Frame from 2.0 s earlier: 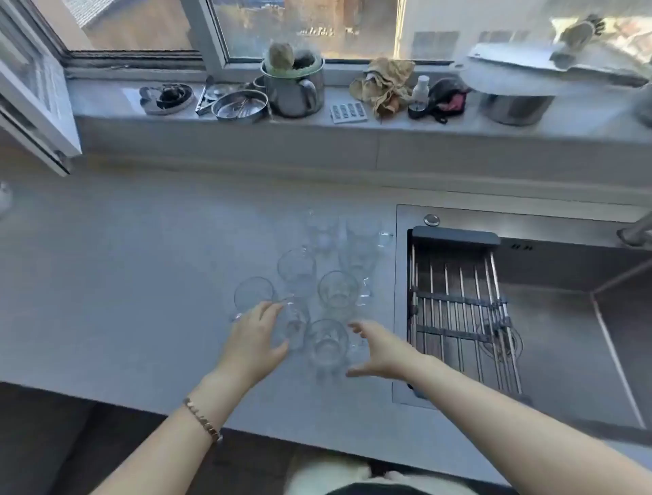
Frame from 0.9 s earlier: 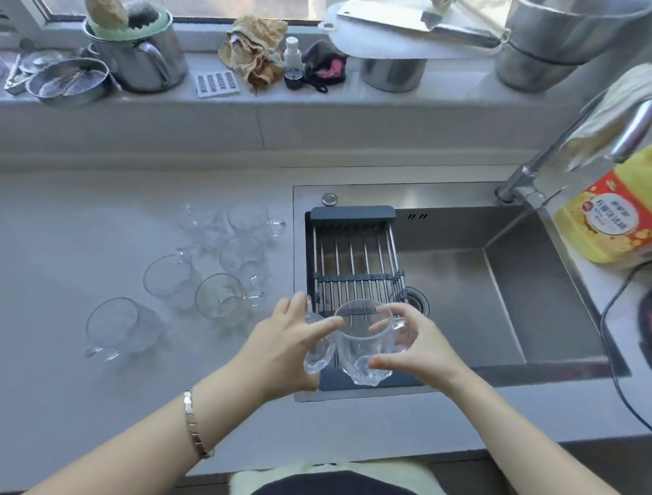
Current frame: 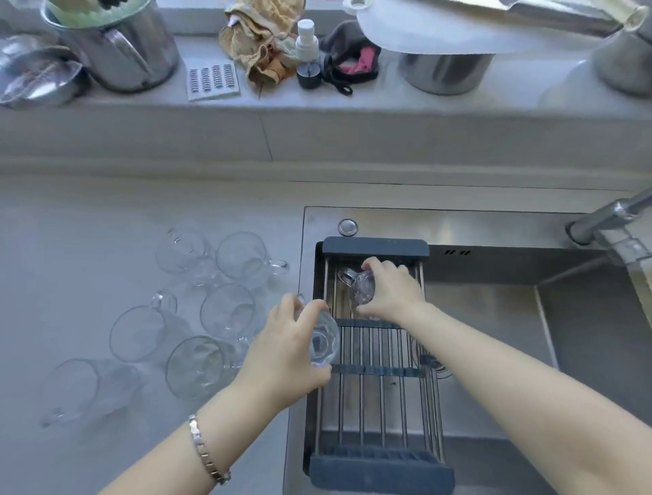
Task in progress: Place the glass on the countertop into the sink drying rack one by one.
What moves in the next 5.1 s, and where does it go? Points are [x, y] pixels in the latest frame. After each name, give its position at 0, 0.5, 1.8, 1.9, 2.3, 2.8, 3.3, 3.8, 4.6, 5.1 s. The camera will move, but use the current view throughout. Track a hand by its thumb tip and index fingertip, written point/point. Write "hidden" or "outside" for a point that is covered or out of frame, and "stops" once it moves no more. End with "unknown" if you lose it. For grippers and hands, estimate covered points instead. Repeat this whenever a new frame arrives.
clear faceted glass mug: [365, 287] [359, 296] [354, 290] [357, 289] [353, 284] stops
clear faceted glass mug: [319, 338] [338, 341] [391, 291] [387, 286] stops
clear glass mug with frosted base: [244, 259] [244, 259] [244, 259] [244, 259] [244, 259] [244, 259] [311, 308] [429, 426] [353, 328] [356, 326]
clear glass mug with frosted base: [228, 311] [228, 311] [228, 311] [228, 311] [228, 311] [235, 308] [247, 317] [326, 359] [292, 358] [387, 387]
left hand: [328, 357]/[328, 299] [356, 369]/[347, 301] [349, 298]/[362, 268] [344, 298]/[361, 271] [336, 288]/[349, 258] [247, 333]/[220, 281] [255, 342]/[234, 285] [336, 393]/[317, 320] [302, 390]/[278, 321] [381, 376]/[355, 344]
right hand: [358, 307]/[364, 266] [345, 389]/[351, 304] [397, 307]/[388, 269] [388, 301]/[390, 263] [399, 313]/[393, 283] [274, 288]/[286, 244] [316, 290]/[316, 307] [467, 429]/[420, 377] [343, 348]/[365, 300] [367, 433]/[392, 360]

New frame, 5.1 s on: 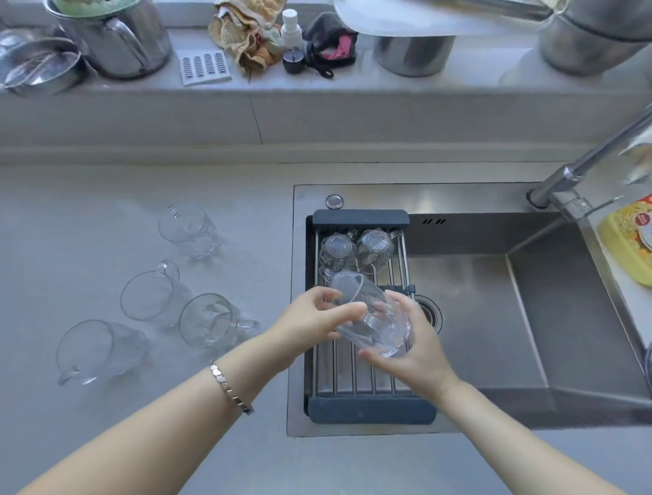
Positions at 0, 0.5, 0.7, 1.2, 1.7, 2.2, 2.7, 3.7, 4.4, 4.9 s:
clear glass mug with frosted base: [374, 320] [398, 295] [388, 299] stops
green-tinted glass mug: [210, 322] [210, 322] [210, 322] [210, 322] [206, 324] [339, 379] [383, 357] [359, 351] [381, 347] [380, 344]
clear glass mug with frosted base: [153, 296] [153, 296] [153, 296] [153, 296] [153, 296] [198, 311] [305, 347] [284, 354] [286, 362] [291, 366]
left hand: [368, 308]/[345, 292] [302, 317]/[308, 308] [295, 322]/[301, 316] [189, 310]/[194, 295] [154, 324]/[116, 274] [217, 334]/[189, 282] [321, 367]/[298, 305] [299, 378]/[275, 314] [302, 384]/[279, 318] [307, 387]/[284, 319]
right hand: [358, 356]/[377, 295] [382, 287]/[411, 281] [374, 283]/[409, 294] [300, 328]/[305, 301] [191, 358]/[216, 300] [344, 398]/[352, 349] [380, 336]/[391, 362] [359, 362]/[364, 362] [409, 353]/[401, 358] [369, 356]/[376, 316]

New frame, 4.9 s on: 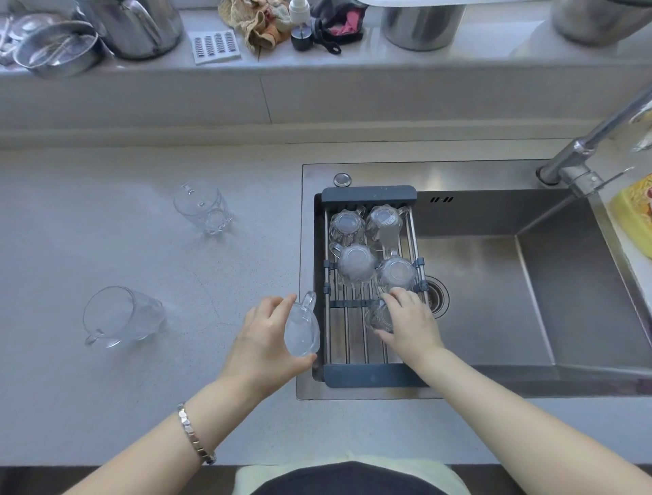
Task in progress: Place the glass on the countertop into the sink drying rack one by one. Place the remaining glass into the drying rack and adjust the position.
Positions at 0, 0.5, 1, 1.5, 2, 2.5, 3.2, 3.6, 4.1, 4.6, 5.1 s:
clear glass mug with frosted base: [396, 274] [396, 274] [396, 274] [396, 274] [395, 272] [396, 258] stops
clear glass mug with frosted base: [301, 330] [368, 324] [349, 302] [350, 301] [353, 302] [353, 297] stops
clear faceted glass mug: [203, 207] [203, 207] [203, 207] [203, 207] [203, 207] [203, 207] [203, 207] [203, 207] [203, 207] [210, 206] [212, 225]
large clear glass mug with frosted base: [122, 315] [122, 315] [122, 315] [122, 315] [122, 315] [122, 315] [122, 315] [122, 315] [132, 305] [143, 303] [161, 299]
left hand: [315, 349]/[293, 286] [362, 312]/[348, 293] [318, 306]/[335, 284] [332, 304]/[335, 274] [354, 316]/[350, 275] [347, 308]/[349, 269] [328, 302]/[334, 273] [288, 311]/[296, 282] [141, 315]/[104, 276] [143, 310]/[115, 273] [170, 308]/[139, 270]
right hand: [375, 326]/[383, 289] [357, 358]/[368, 296] [360, 309]/[347, 281] [352, 312]/[357, 273] [384, 282]/[408, 257] [384, 266]/[409, 244] [385, 329]/[384, 291] [384, 325]/[389, 279] [210, 288]/[215, 251] [190, 225]/[217, 196] [195, 257]/[232, 212]

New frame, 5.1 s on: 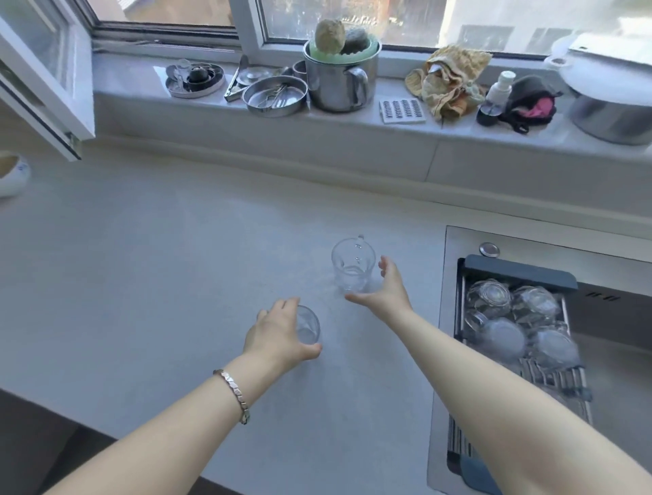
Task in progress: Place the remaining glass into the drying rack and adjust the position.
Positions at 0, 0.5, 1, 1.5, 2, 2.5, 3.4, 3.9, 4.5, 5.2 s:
green-tinted glass mug: [549, 407] [549, 407] [549, 407] [549, 407] [549, 407] [549, 407] [555, 395] [544, 387] stops
clear faceted glass mug: [354, 264] [387, 305] [615, 470] [520, 431] [468, 420] [436, 438] [436, 438] [456, 429] [475, 429] [491, 434]
large clear glass mug with frosted base: [302, 326] [301, 326] [446, 390] [461, 406] [447, 395] [554, 446] [636, 452] [578, 445] [548, 443] [550, 446]
left hand: [325, 341]/[298, 295] [320, 341]/[298, 299] [473, 421]/[446, 348] [490, 445]/[461, 365] [474, 429]/[447, 352] [592, 456]/[540, 385] [551, 413]/[560, 362] [509, 479]/[506, 441] [501, 452]/[512, 423] [498, 308]/[495, 286]
right hand: [344, 294]/[380, 258] [370, 305]/[391, 296] outside [550, 477]/[556, 414] [485, 444]/[509, 403] outside/[571, 425] [648, 488]/[637, 419] [585, 462]/[576, 412] [549, 467]/[538, 406] [575, 313]/[579, 298]

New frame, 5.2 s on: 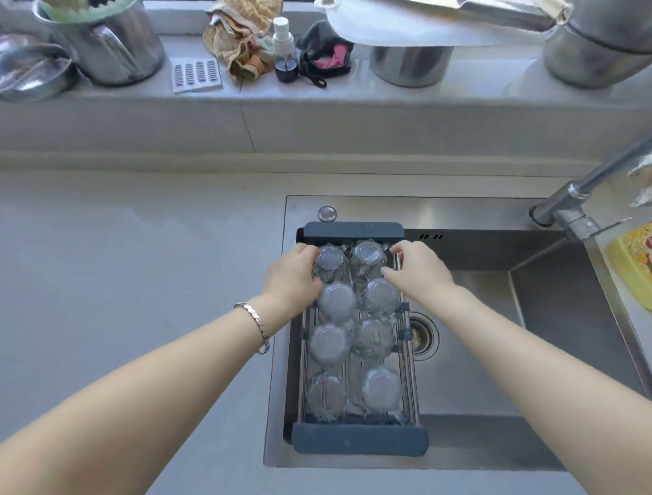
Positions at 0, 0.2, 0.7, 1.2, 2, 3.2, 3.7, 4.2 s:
left hand: [316, 276]/[317, 253] [328, 272]/[328, 248] [334, 270]/[330, 240] [354, 311]/[331, 287] [334, 319]/[354, 274] [345, 314]/[333, 285] [344, 314]/[330, 285] [340, 354]/[328, 323]
right hand: [383, 265]/[391, 247] [353, 268]/[380, 241] [357, 266]/[384, 240] [363, 300]/[385, 271] [333, 322]/[346, 278] [366, 306]/[391, 274] [386, 312]/[398, 291] [355, 350]/[383, 317]

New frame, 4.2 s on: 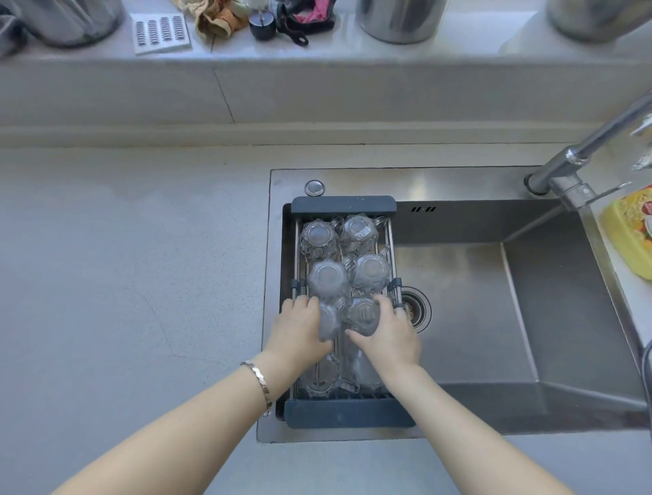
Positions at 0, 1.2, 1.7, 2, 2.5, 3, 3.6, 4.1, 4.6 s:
clear faceted glass mug: [320, 376] [325, 375] [324, 373] [323, 373] [325, 372] [333, 379] [329, 365] [316, 377] [316, 377]
large clear glass mug with frosted base: [367, 371] [375, 366] [376, 354] [384, 372] [379, 369] [383, 365] [374, 372] [365, 375] [365, 375]
left hand: [331, 332]/[318, 301] [309, 388]/[338, 351] [310, 392]/[332, 354] [318, 397]/[328, 353] [319, 389]/[333, 348] [334, 405]/[335, 357] [343, 383]/[321, 351] [330, 339]/[316, 302] [348, 292]/[322, 258]
right hand: [347, 328]/[375, 294] [364, 391]/[382, 345] [362, 377]/[380, 327] [403, 402]/[363, 356] [404, 381]/[358, 363] [395, 388]/[375, 343] [367, 392]/[374, 343] [372, 331]/[392, 301] [363, 286]/[391, 259]

